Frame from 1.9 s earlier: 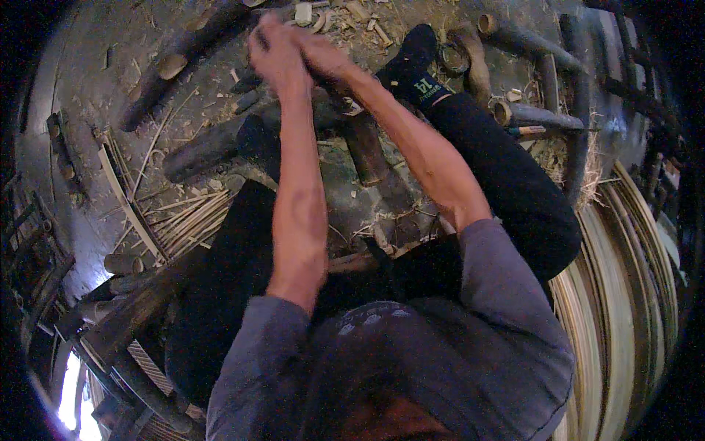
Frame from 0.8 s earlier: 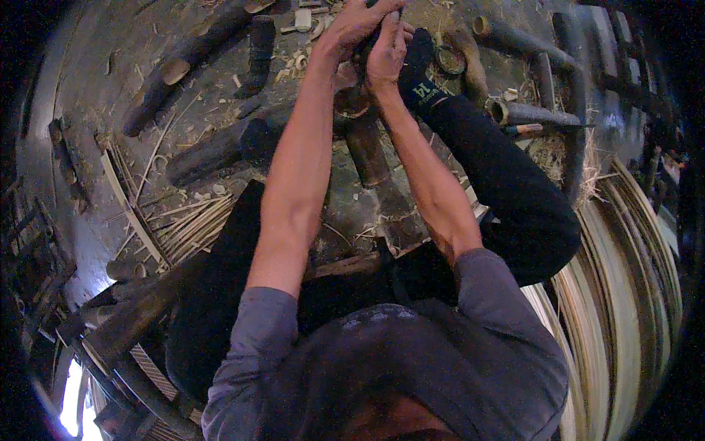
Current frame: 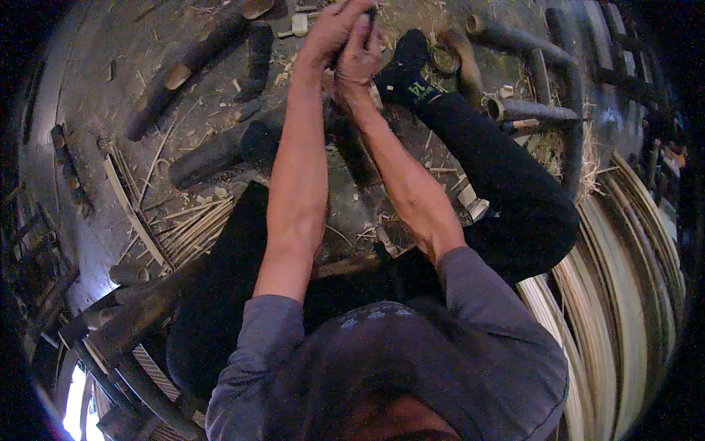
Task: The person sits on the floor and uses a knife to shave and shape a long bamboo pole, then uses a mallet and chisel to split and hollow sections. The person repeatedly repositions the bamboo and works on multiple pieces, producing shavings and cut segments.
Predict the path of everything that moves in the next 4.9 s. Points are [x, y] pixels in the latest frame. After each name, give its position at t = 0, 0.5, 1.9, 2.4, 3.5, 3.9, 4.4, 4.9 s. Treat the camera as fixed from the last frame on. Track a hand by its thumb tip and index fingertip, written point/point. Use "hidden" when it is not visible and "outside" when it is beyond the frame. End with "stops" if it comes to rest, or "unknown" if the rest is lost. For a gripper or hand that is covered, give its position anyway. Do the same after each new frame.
dark-handled carving knife: [346, 46] [292, 112] [388, 71] [293, 112] [383, 88] [357, 57] [352, 56] [306, 110]
left hand: [355, 0]/[363, 3] [251, 101]/[257, 89] [430, 35]/[423, 38] [248, 93]/[257, 88] [430, 49]/[437, 46] [365, 14]/[375, 6] [373, 11]/[371, 8] [256, 89]/[257, 86]
right hand: [353, 21]/[348, 16] [274, 112]/[272, 91] [412, 52]/[401, 37] [271, 99]/[275, 87] [410, 57]/[417, 55] [359, 29]/[377, 19] [376, 24]/[363, 28] [278, 89]/[280, 84]

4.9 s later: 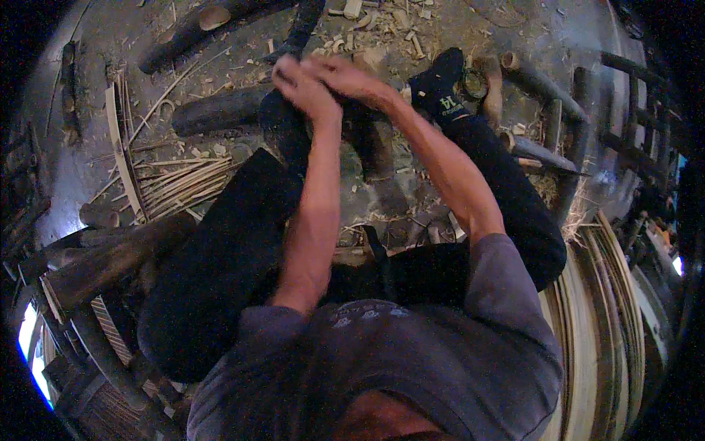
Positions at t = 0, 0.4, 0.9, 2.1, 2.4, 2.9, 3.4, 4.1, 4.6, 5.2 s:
dark-handled carving knife: [331, 93] [398, 70] [512, 84] [526, 281] [563, 244] [406, 112] [384, 118] [390, 114] [401, 96] [369, 116]
left hand: [288, 59]/[287, 56] [440, 44]/[444, 34] [359, 69]/[348, 43] [346, 89]/[333, 57] [503, 140]/[514, 169] [416, 127]/[395, 114] [399, 119]/[382, 128] [412, 116]/[389, 128] [419, 85]/[413, 101] [383, 112]/[364, 126]
right hand: [309, 64]/[309, 60] [426, 49]/[449, 53] [541, 103]/[563, 112] [547, 274]/[553, 287] [559, 256]/[579, 259] [372, 139]/[406, 113] [370, 137]/[392, 113] [377, 137]/[384, 124] [416, 121]/[412, 108] [367, 147]/[365, 124]

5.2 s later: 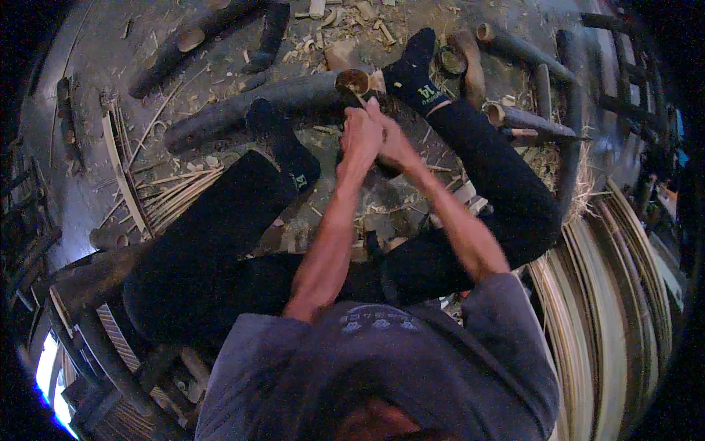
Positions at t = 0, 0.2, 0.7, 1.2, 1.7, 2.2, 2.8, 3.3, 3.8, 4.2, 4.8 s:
dark-handled carving knife: [359, 104] [355, 95] [356, 97] [364, 101] [363, 102] [349, 88] [352, 92] [382, 100] [380, 105] [358, 83] [384, 172]
left hand: [372, 98]/[357, 116] [367, 97]/[346, 107] [369, 107]/[352, 112] [374, 102]/[355, 109] [363, 94]/[359, 113] [356, 80]/[340, 89] [362, 85]/[342, 89] [403, 100]/[384, 122] [384, 88]/[366, 106] [362, 80]/[339, 75] [331, 98]/[327, 61]
right hand: [359, 134]/[356, 112] [354, 114]/[341, 96] [342, 127]/[344, 109] [351, 118]/[352, 103] [354, 132]/[357, 100] [318, 108]/[326, 93] [314, 97]/[326, 82] [377, 115]/[385, 90] [367, 121]/[361, 88] [328, 70]/[332, 53] [369, 189]/[393, 150]

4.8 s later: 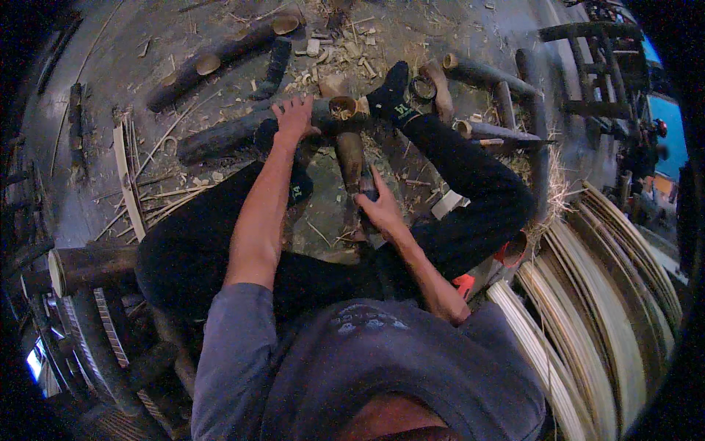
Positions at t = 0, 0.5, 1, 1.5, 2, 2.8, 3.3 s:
dark-handled carving knife: [367, 182] [350, 130] [378, 115] [565, 192] [510, 247] [575, 231] [498, 50]
left hand: [315, 128]/[309, 96] [370, 132]/[342, 141] [369, 93]/[384, 110] [336, 103]/[328, 93] [319, 114]/[322, 96] [304, 76]/[299, 72] [284, 63]/[289, 62]
right hand: [356, 198]/[372, 163] [332, 144]/[357, 118] [375, 130]/[370, 113] [557, 193]/[575, 183] [506, 252]/[510, 246] [575, 246]/[584, 236] [546, 41]/[521, 23]

